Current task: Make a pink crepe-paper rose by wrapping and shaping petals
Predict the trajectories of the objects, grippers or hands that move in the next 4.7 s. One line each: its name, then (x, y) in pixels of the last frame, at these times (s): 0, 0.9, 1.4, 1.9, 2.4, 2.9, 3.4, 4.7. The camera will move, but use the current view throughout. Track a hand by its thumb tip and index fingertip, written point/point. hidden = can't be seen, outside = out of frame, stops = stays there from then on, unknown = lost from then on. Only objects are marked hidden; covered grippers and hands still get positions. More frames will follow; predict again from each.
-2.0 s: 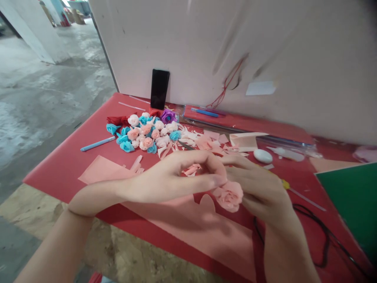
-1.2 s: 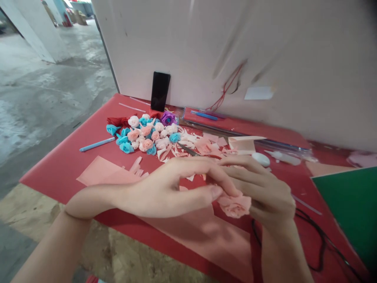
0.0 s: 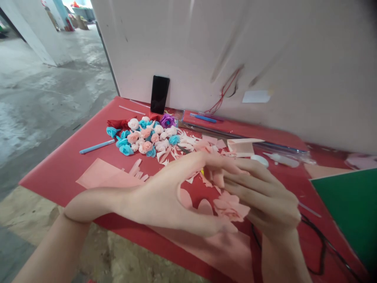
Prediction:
pink crepe-paper rose: (231, 208) (229, 190) (222, 186) (225, 178) (234, 180) (232, 192) (218, 173) (276, 144)
left hand: (232, 226)/(239, 178) (235, 194)/(222, 187) (222, 189)/(224, 169) (215, 177)/(228, 184) (224, 198)/(218, 185) (225, 187)/(223, 186) (228, 185)/(211, 182) (181, 191)/(189, 193)
right hand: (227, 186)/(208, 185) (217, 179)/(214, 195) (218, 179)/(225, 207) (219, 179)/(232, 208) (224, 176)/(233, 206) (217, 179)/(205, 186) (216, 174)/(204, 182) (266, 156)/(250, 158)

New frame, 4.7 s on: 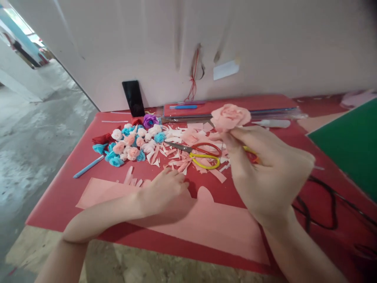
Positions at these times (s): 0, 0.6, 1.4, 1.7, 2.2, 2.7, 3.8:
pink crepe-paper rose: (230, 119) (220, 115) (212, 119) (209, 123) (215, 120) (239, 147) (215, 168)
pink crepe-paper petal: (182, 192) (182, 192) (183, 191) (182, 191) (179, 186) (190, 181) (196, 158)
left hand: (178, 187)/(187, 186) (178, 199)/(184, 190) (175, 188)/(179, 189) (173, 182)/(174, 188) (173, 173)/(165, 182) (185, 160)/(168, 167) (181, 157)/(196, 158)
right hand: (226, 132)/(213, 139) (225, 130)/(215, 147) (219, 132)/(211, 148) (214, 133)/(207, 153) (209, 140)/(203, 153) (210, 160)/(206, 177) (205, 163)/(195, 177)

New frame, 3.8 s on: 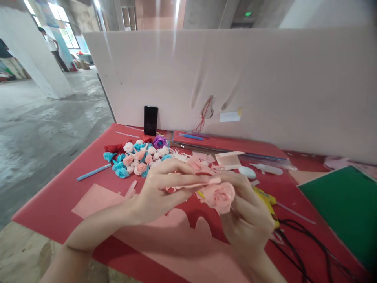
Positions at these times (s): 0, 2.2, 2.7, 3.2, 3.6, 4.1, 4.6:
pink crepe-paper rose: (222, 197) hidden hidden (230, 209) (215, 191) (205, 179) (202, 178)
pink crepe-paper petal: (203, 186) (221, 188) (218, 196) (217, 197) (204, 177) (215, 176) (220, 185)
left hand: (198, 181)/(210, 185) (208, 197)/(226, 200) (208, 202)/(229, 206) (202, 200)/(212, 215) (210, 197)/(199, 214) (209, 188)/(207, 192) (206, 185)/(205, 195)

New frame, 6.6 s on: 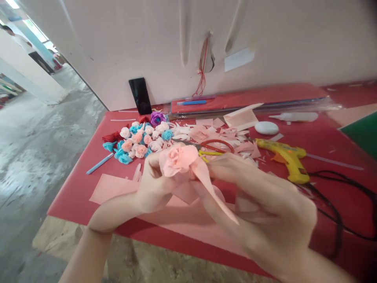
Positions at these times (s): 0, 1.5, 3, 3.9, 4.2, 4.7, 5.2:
pink crepe-paper rose: (178, 160) (192, 166) (191, 174) (195, 165) (196, 164) (195, 163) (205, 161)
pink crepe-paper petal: (207, 183) (205, 181) (177, 189) (180, 191) (180, 185) (179, 187) (182, 166)
left hand: (193, 167)/(177, 176) (213, 179)/(194, 186) (191, 199)/(197, 193) (193, 183)/(192, 178) (194, 180)/(195, 186) (196, 178)/(193, 184) (202, 179)/(208, 178)
right hand: (199, 177)/(197, 185) (199, 178)/(197, 193) (179, 187)/(179, 199) (180, 188)/(182, 190) (189, 185)/(180, 187) (182, 184)/(180, 179) (192, 173)/(188, 187)

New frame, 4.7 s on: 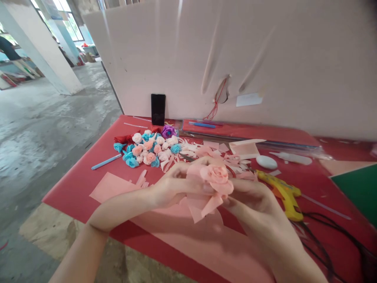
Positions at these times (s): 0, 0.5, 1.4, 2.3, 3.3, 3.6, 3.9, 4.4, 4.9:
pink crepe-paper rose: (217, 178) (224, 179) (242, 190) (220, 203) (211, 196) (213, 190) (221, 184) (218, 170) (217, 165)
pink crepe-paper petal: (200, 197) (202, 179) (217, 175) (226, 189) (222, 191) hidden hidden hidden hidden
left hand: (222, 190)/(213, 196) (223, 193)/(227, 194) (223, 184)/(208, 203) (223, 216)/(240, 204) (215, 205)/(222, 197) (216, 200)/(229, 189) (222, 199)/(224, 180) (214, 185)/(221, 172) (216, 176)/(211, 165)
right hand: (203, 194)/(199, 190) (207, 188)/(204, 199) (213, 191)/(215, 202) (235, 191)/(234, 221) (232, 193)/(233, 222) (230, 190)/(224, 207) (230, 188)/(220, 198) (221, 181)/(216, 182) (220, 179)/(217, 183)

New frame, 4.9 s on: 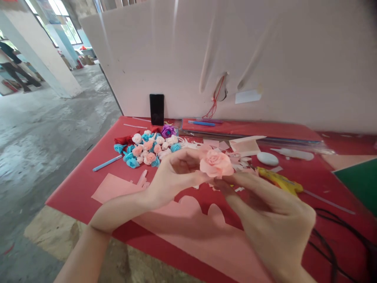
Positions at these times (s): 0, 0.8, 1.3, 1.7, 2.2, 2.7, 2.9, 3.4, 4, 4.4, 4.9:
pink crepe-paper rose: (216, 164) (205, 164) (203, 167) (206, 173) (206, 169) (208, 167) (202, 164) (208, 172) (216, 172) (215, 172) (214, 178)
left hand: (214, 174)/(209, 163) (213, 180)/(208, 166) (215, 182)/(208, 165) (220, 187)/(202, 172) (217, 181)/(207, 167) (225, 191)/(214, 169) (230, 187)/(211, 170) (218, 190)/(217, 157) (222, 189)/(220, 160) (220, 191)/(219, 164) (216, 199)/(206, 166)
right hand: (219, 177)/(216, 181) (219, 180)/(210, 181) (206, 184)/(207, 184) (212, 184)/(209, 193) (216, 179)/(216, 191) (222, 185)/(217, 192) (221, 183)/(215, 191) (213, 188)/(209, 198) (213, 190)/(216, 197) (212, 187)/(218, 197) (211, 194)/(212, 215)

